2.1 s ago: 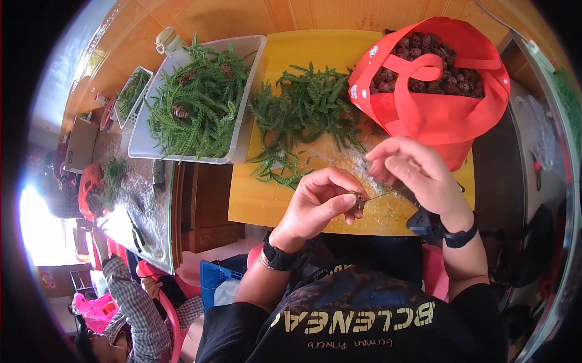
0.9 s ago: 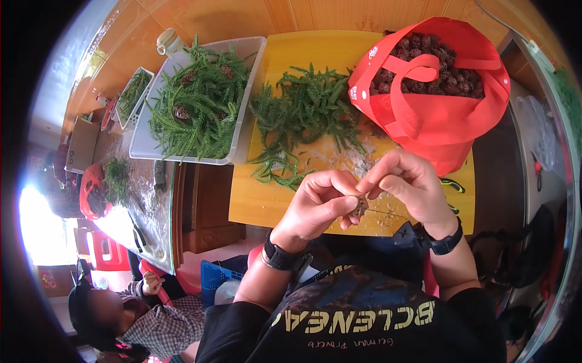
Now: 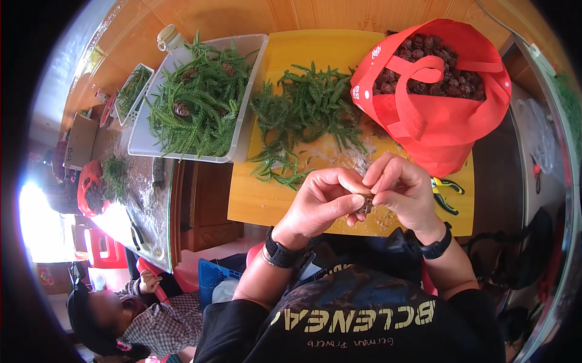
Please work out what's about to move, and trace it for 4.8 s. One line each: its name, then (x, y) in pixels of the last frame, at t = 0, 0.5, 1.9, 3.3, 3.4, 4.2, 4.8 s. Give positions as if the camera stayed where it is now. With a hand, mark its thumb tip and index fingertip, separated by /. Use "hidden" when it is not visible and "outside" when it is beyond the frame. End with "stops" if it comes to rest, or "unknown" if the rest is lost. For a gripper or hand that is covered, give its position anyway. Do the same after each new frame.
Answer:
small brown pine cone with wire: (366, 205) (366, 204) (329, 175) (348, 174) (348, 174) (341, 167) (339, 161)
yellow and black pliers: (438, 188) (438, 188) (441, 188) (395, 190) (395, 190) (395, 187) (437, 180)
left hand: (357, 198)/(363, 193) (361, 198)/(366, 192) (311, 167)/(321, 160) (342, 176)/(344, 161) (342, 179)/(343, 163) (346, 174)/(340, 158) (332, 163)/(334, 157)
right hand: (377, 202)/(382, 195) (371, 200)/(382, 196) (456, 203)/(459, 193) (398, 208)/(420, 204) (398, 208)/(419, 205) (398, 206)/(418, 203) (441, 199)/(453, 196)

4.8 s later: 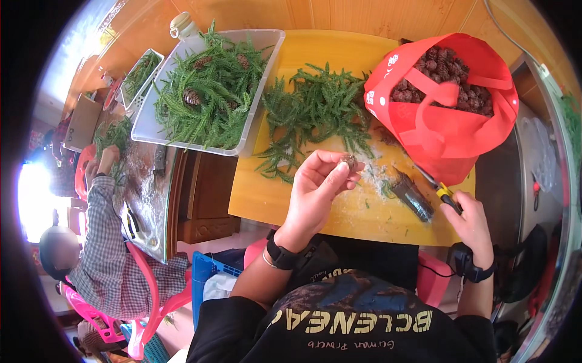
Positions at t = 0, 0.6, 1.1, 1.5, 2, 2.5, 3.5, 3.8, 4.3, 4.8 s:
small brown pine cone with wire: (350, 164) (380, 189) (391, 188) (392, 194) (392, 201) (398, 196) (405, 176) (412, 173) (408, 179) (405, 185)
yellow and black pliers: (442, 191) (434, 201) stops
green artificial fir sprig: hidden hidden (354, 139) (367, 144) (372, 143) (347, 126) (365, 181) (368, 182) (364, 177) (369, 174)
left hand: (343, 165)/(345, 160) (374, 194)/(369, 183) (355, 189)/(343, 150) (376, 154)/(369, 134) (382, 151)/(378, 140) (347, 132)/(340, 122) (344, 181)/(344, 149) (349, 183)/(348, 150) (351, 178)/(346, 149) (366, 187)/(359, 174)
right hand: (443, 209)/(454, 208) (393, 196)/(387, 172) (397, 183)/(385, 176) (391, 198)/(383, 190) (395, 198)/(386, 190) (399, 189)/(390, 190) (379, 175)/(401, 178) (386, 170)/(408, 175) (385, 191)/(390, 177) (375, 190)/(398, 186)

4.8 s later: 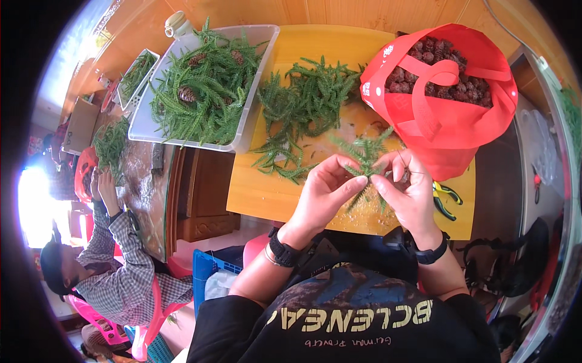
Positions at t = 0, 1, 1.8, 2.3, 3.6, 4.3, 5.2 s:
small brown pine cone with wire: (403, 177) (401, 188) (379, 184) (376, 180) (367, 186) (365, 185) hidden
green artificial fir sprig: (366, 167) (360, 167) (365, 166) (369, 168) (364, 179) (363, 179) (361, 192)
left hand: (364, 180)/(357, 167) (353, 175)/(349, 163) (347, 176)/(347, 167) (351, 181)/(352, 173) (367, 188)/(358, 173) (359, 192)/(355, 178) (358, 195)/(360, 184)
right hand: (373, 183)/(396, 178) (391, 192)/(394, 189) (376, 197)/(384, 175) (371, 190)/(388, 153) (371, 191)/(376, 169) (381, 193)/(379, 168) (384, 190)/(391, 178)

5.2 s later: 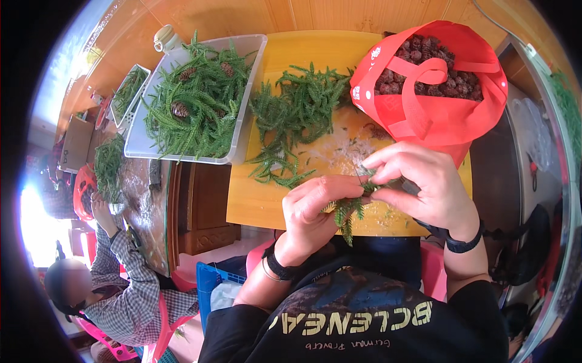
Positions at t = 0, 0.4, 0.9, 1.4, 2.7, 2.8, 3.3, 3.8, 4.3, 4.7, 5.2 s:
small brown pine cone with wire: hidden hidden hidden hidden hidden hidden (369, 214) (358, 221) (360, 242) (356, 251) (356, 252)
yellow and black pliers: (451, 196) (451, 196) (451, 196) hidden hidden hidden (429, 186) (444, 190) (421, 214) (415, 222) (412, 224)
green artificial fir sprig: (357, 196) (364, 204) (360, 205) (366, 199) (374, 205) (375, 199) (379, 210) (369, 216) (373, 237) (371, 249) (370, 250)
left hand: (355, 199)/(356, 188) (351, 206)/(362, 199) (350, 204)/(359, 196) (349, 204)/(366, 196) (366, 206)/(368, 199) (370, 206)/(367, 198) (365, 223)/(351, 194) (351, 227)/(340, 198) (353, 243)/(350, 216) (350, 255)/(354, 225) (352, 254)/(354, 228)
right hand: (379, 192)/(385, 180) (378, 206)/(394, 195) (374, 197)/(391, 195) (374, 194)/(386, 186) (388, 200)/(386, 187) (394, 205)/(396, 184) (440, 206)/(443, 190) (454, 204)/(460, 197) (429, 238)/(434, 221) (420, 245)/(433, 224) (418, 242)/(434, 223)

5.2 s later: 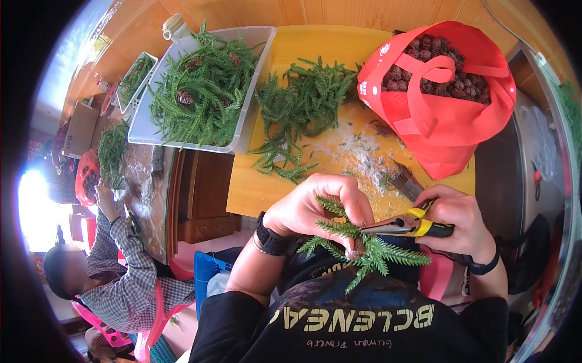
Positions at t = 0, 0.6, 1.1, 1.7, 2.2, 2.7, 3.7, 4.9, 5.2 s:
small brown pine cone with wire: (354, 249) (336, 190) hidden hidden (357, 230) (354, 234) (369, 229) stops
yellow and black pliers: (412, 223) (424, 188) (407, 179) (443, 179) (425, 196) (416, 202) (411, 158) stops
green artificial fir sprig: (368, 248) (368, 187) (376, 164) (363, 187) (369, 225) (369, 236) (384, 226) stops
left hand: (349, 250)/(353, 224) (360, 195)/(361, 179) (359, 169)/(366, 160) (351, 188)/(352, 182) (352, 231)/(348, 205) (354, 226)/(348, 200) (375, 228)/(371, 211) (374, 220)/(370, 206) (376, 217)/(373, 204)
right hand: (417, 242)/(435, 224) (429, 213)/(445, 202) (411, 202)/(432, 201) (449, 208)/(467, 199) (438, 217)/(458, 202) (426, 225)/(444, 210) (394, 219)/(395, 208) (408, 217)/(395, 210) (401, 211)/(401, 206)

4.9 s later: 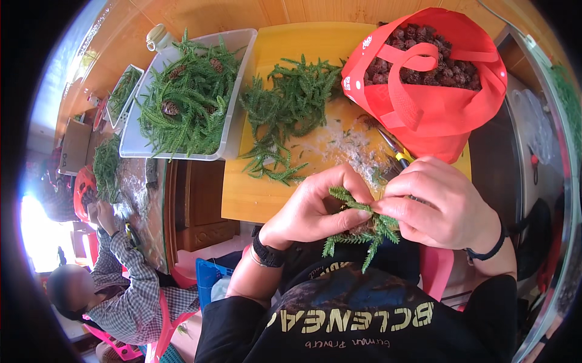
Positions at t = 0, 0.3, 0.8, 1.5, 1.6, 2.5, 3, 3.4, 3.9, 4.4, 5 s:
small brown pine cone with wire: (360, 226) (362, 226) (362, 228) (361, 233) (364, 231) (364, 234) (364, 236) (363, 229) (361, 221) (360, 213) (348, 216)
green artificial fir sprig: (376, 226) (377, 227) (376, 208) (378, 233) (380, 230) (377, 221) (381, 235) (381, 209) (381, 219) (374, 199) (364, 210)
left hand: (365, 218)/(360, 204) (367, 215)/(363, 202) (365, 208)/(369, 203) (365, 220)/(364, 207) (367, 217)/(366, 207) (366, 219)/(369, 209) (371, 225)/(362, 213) (367, 210)/(372, 204) (370, 215)/(368, 205) (361, 198)/(360, 182) (352, 192)/(354, 188)
right hand: (401, 212)/(385, 207) (392, 207)/(391, 203) (400, 197)/(397, 178) (394, 212)/(396, 208) (395, 209)/(398, 206) (402, 205)/(409, 202) (404, 216)/(408, 206) (406, 197)/(410, 184) (405, 198)/(409, 189) (418, 178)/(420, 154) (406, 177)/(415, 166)

